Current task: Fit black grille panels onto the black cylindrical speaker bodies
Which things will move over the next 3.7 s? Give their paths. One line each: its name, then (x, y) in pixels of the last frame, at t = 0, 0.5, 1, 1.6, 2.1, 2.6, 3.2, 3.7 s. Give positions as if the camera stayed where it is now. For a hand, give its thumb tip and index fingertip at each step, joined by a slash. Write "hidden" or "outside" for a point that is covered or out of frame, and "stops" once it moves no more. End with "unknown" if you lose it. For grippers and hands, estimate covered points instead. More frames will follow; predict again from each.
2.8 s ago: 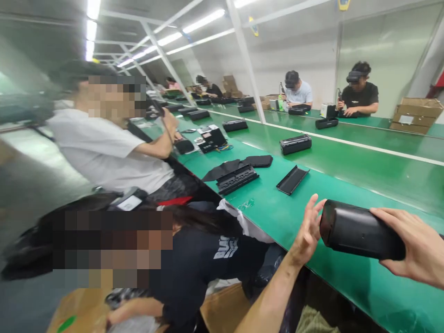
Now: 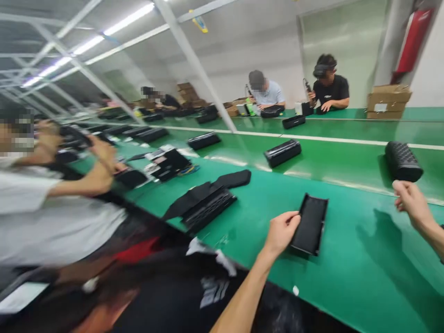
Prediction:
curved black grille panel: (309, 224) (345, 277) (358, 295) stops
left hand: (296, 217)/(300, 216) (334, 278)/(332, 261) (345, 289)/(343, 278) (347, 295)/(348, 280) (347, 292)/(346, 279) (332, 273)/(344, 281) (345, 299)/(347, 290) (349, 295)/(346, 289)
right hand: (388, 185)/(389, 187) (358, 245)/(352, 236) (361, 255)/(359, 250) (368, 261)/(371, 266) (367, 261)/(373, 265) (364, 259)/(372, 265) (362, 259)/(371, 266) (358, 253)/(371, 263)

